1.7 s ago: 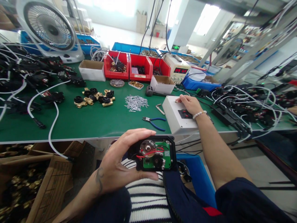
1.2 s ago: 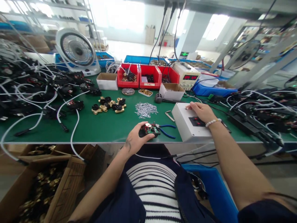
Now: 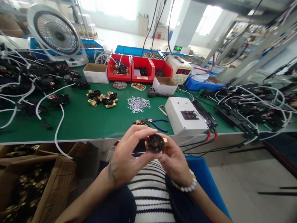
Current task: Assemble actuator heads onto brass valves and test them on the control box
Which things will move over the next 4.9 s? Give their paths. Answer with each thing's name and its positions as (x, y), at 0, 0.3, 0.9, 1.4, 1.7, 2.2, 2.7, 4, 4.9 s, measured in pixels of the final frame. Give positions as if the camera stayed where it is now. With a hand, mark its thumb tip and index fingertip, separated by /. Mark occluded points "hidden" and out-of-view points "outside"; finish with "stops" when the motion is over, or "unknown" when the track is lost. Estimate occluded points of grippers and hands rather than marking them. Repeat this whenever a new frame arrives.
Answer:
black actuator head with circuit board: (141, 123) (141, 123) (141, 122) (142, 121) (140, 119) (148, 124) (148, 124) (155, 133) (134, 124)
brass valve with black collar: (156, 143) (158, 148) (158, 149) (162, 147) (149, 144) (152, 150) (151, 150) (161, 148) (141, 131)
left hand: (158, 150)/(158, 131) (164, 162)/(163, 136) (149, 121)/(151, 127) (148, 122)/(145, 120) (133, 109)/(142, 106) (145, 126)/(154, 113) (141, 124)/(152, 112) (163, 153)/(150, 127) (142, 133)/(133, 120)
right hand: (156, 156)/(153, 134) (159, 162)/(153, 140) (158, 160)/(156, 140) (171, 154)/(160, 138) (154, 147)/(147, 136) (159, 148)/(149, 141) (161, 149)/(149, 141) (172, 125)/(160, 121) (141, 112)/(141, 113)

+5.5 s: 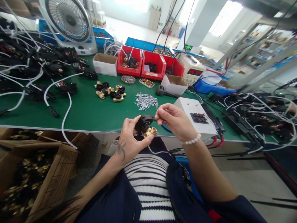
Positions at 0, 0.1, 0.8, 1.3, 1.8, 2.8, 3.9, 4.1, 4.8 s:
black actuator head with circuit board: (145, 123) (146, 123) (146, 126) (144, 125) (152, 125) (147, 127) (144, 118) (146, 119) (146, 121)
brass valve with black collar: (150, 132) (151, 132) (151, 136) (149, 134) (157, 141) (153, 139) (148, 127) (150, 129) (150, 130)
gray mallet with black handle: (160, 90) (160, 90) (160, 90) (160, 90) (160, 90) (160, 90) (172, 43) (183, 52) (161, 114)
small silver pin: hidden hidden hidden hidden (161, 127) (150, 130) hidden hidden hidden
left hand: (151, 135)/(142, 116) (152, 135)/(142, 116) (152, 137)/(145, 119) (151, 136)/(144, 118) (158, 144)/(150, 117) (155, 142)/(151, 120) (149, 131)/(143, 113) (150, 132)/(144, 113) (152, 132)/(147, 114)
right hand: (159, 110)/(160, 113) (158, 109)/(159, 112) (143, 109)/(142, 110) (148, 109)/(142, 104) (164, 124)/(162, 124) (154, 127)/(151, 127) (172, 62)/(167, 66) (185, 69)/(177, 86) (171, 113)/(181, 130)

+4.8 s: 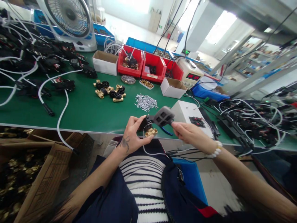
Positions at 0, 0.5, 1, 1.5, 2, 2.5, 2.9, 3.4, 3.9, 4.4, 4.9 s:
gray mallet with black handle: (163, 116) (207, 89) (188, 101) (174, 111) (190, 102) (157, 122) (159, 119) (194, 98) (172, 79) (160, 93) (161, 93)
blue-handled cutting pliers: (166, 131) (166, 131) (166, 131) (166, 131) (166, 131) (166, 131) (166, 131) (166, 131) (166, 131) (166, 131) (171, 117)
right hand: (174, 117)/(182, 133) (193, 107)/(188, 126) unknown

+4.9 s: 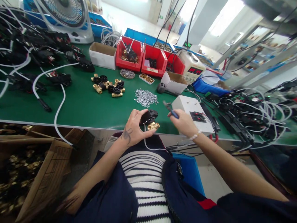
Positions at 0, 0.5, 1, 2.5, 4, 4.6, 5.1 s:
black actuator head with circuit board: (149, 116) (150, 116) (149, 117) (174, 121) (164, 124) (171, 138) (174, 140)
brass valve with black collar: (153, 126) (153, 126) (152, 125) (177, 146) (166, 149) (172, 164) (173, 160)
blue-handled cutting pliers: (172, 112) (189, 110) (161, 123) hidden (185, 121) stops
left hand: (154, 129)/(149, 110) (154, 129)/(150, 111) (154, 129)/(150, 111) (168, 137)/(170, 133) (162, 122)/(162, 119) (180, 150)/(165, 123) (184, 161)/(172, 125)
right hand: (171, 116)/(169, 117) (173, 112)/(169, 110) (167, 120)/(164, 119) (182, 133)/(179, 110) (183, 100)/(183, 99) (189, 97)/(187, 101) (189, 97)/(187, 100)

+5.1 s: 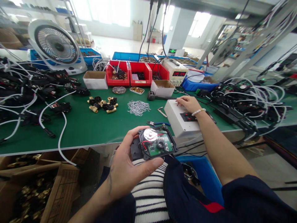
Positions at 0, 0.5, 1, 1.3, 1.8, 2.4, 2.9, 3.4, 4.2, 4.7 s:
black actuator head with circuit board: (154, 142) (155, 144) (150, 130) (149, 130) (149, 130) (148, 129) (148, 130) (148, 132) (148, 130) (147, 130)
brass valve with black collar: (155, 160) (156, 156) (157, 153) (156, 153) (155, 153) (151, 152) (145, 153) (143, 155) stops
left hand: (164, 159)/(151, 129) (164, 159)/(152, 129) (142, 129)/(153, 130) (141, 129)/(151, 129) (140, 130)/(151, 132) (139, 127)/(148, 125) (135, 128)/(147, 127) (134, 130)/(148, 133) (133, 128)/(146, 132) (132, 128)/(145, 132)
right hand: (176, 99)/(176, 102) (175, 98)/(176, 103) (176, 99)/(175, 102) (176, 99)/(175, 102) (175, 97)/(176, 103) (176, 93)/(177, 104) (175, 94)/(176, 103) (175, 96)/(176, 103) stops

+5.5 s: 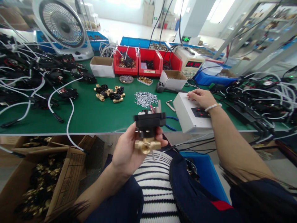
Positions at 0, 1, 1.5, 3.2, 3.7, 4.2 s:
black actuator head with circuit board: (150, 121) (137, 129) (135, 132) (147, 116) (133, 117) (133, 112)
brass valve with black collar: (148, 145) (133, 155) (130, 156) (147, 138) (134, 137) (141, 129)
left hand: (142, 121)/(155, 125) (145, 124)/(161, 114) (149, 131)/(163, 121) (134, 116)/(154, 112) (121, 114)/(130, 105) (130, 105)/(133, 103)
right hand: (185, 93)/(187, 97) (188, 92)/(186, 96) (187, 91)/(186, 96) (193, 124)/(190, 124) (168, 154)/(163, 151) (165, 152)/(161, 149)

